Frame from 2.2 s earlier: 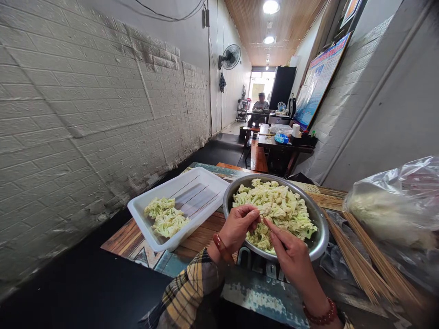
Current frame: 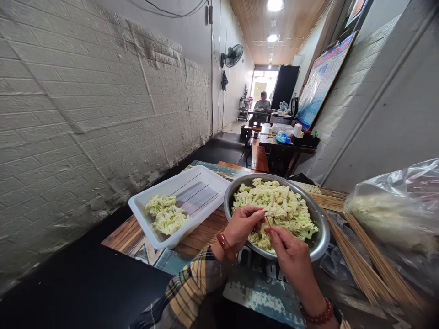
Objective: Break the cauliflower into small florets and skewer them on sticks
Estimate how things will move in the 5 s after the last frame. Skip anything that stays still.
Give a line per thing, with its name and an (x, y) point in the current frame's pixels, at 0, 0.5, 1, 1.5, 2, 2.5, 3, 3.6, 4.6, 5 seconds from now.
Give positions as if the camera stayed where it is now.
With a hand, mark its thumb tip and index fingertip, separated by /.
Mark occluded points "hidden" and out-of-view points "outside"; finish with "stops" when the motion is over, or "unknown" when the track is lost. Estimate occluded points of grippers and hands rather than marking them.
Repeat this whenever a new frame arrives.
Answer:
bamboo skewer: (270, 225) (271, 226) (276, 228) (292, 227) (291, 226) (288, 230) (282, 231) (280, 230) stops
small cauliflower floret: (265, 217) (270, 218) (277, 220) (293, 220) (294, 219) (289, 222) (283, 224) stops
left hand: (268, 213)/(267, 219) (271, 216)/(271, 224) (276, 221)/(275, 227) (258, 201)/(261, 201) (262, 212)/(264, 209) (271, 207)/(268, 200) (273, 206)/(270, 206) (271, 209)/(267, 206) (273, 210)/(269, 209) (273, 211)/(268, 211)
right hand: (272, 232)/(264, 231) (273, 231)/(267, 237) (276, 230)/(274, 244) (299, 228)/(288, 230) (295, 228)/(285, 229) (291, 231)/(282, 236) (284, 233)/(276, 238) (281, 233)/(280, 246) (280, 232)/(277, 243) (281, 233)/(277, 242)

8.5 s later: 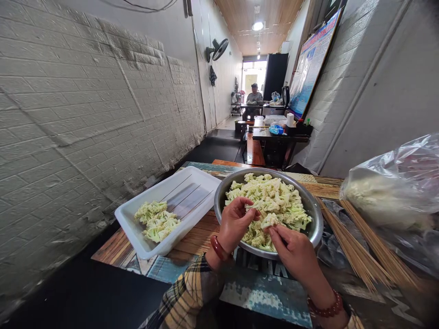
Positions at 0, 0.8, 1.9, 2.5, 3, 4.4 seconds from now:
small cauliflower floret: (251, 207) (251, 208) (253, 210) (256, 212) (258, 213) (266, 212)
left hand: (258, 208)/(253, 205) (257, 208)/(253, 206) (260, 211)/(255, 208) (264, 213)/(257, 210) (265, 216)/(260, 212) (268, 211)/(266, 214)

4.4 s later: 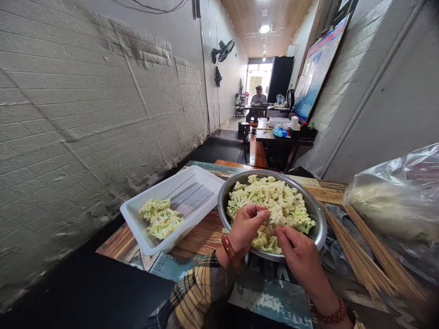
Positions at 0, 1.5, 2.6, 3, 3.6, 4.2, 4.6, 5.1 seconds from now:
small cauliflower floret: (270, 214) (273, 218) (271, 219) (270, 220) (265, 223) stops
left hand: (272, 213)/(270, 215) (243, 207)/(249, 207) (262, 201)/(268, 200) (262, 207)/(258, 205) (261, 202)/(257, 202) (260, 203)/(258, 201) (261, 205)/(259, 203) (265, 211)/(262, 208)

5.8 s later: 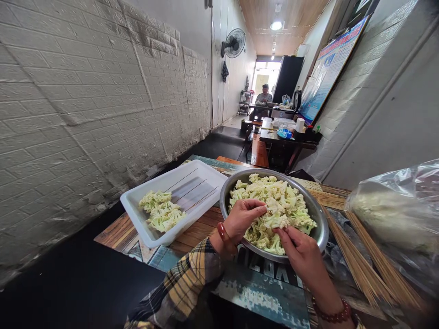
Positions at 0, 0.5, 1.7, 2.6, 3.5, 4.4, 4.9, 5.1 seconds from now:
bamboo skewer: (277, 230) (278, 231) (276, 232) (285, 227) (285, 225) (284, 230) (278, 230) (276, 229)
small cauliflower floret: (279, 223) (279, 222) (276, 221) (286, 217) (288, 215) (282, 220) (277, 221) (276, 221)
small cauliflower floret: (271, 222) (272, 222) (270, 218) (279, 214) (281, 211) (275, 216) (270, 219) (269, 219)
left hand: (270, 209)/(269, 210) (270, 210)/(269, 212) (271, 202)/(271, 211) (249, 190)/(252, 188) (261, 203)/(265, 205) (266, 204)/(264, 197) (264, 201)/(260, 194) (264, 202)/(260, 195)
right hand: (278, 231)/(279, 245) (279, 231)/(283, 247) (278, 233)/(272, 240) (287, 228)/(280, 230) (290, 228)/(282, 227) (286, 233)/(276, 236) (280, 235)/(272, 233) (279, 233)/(271, 232)

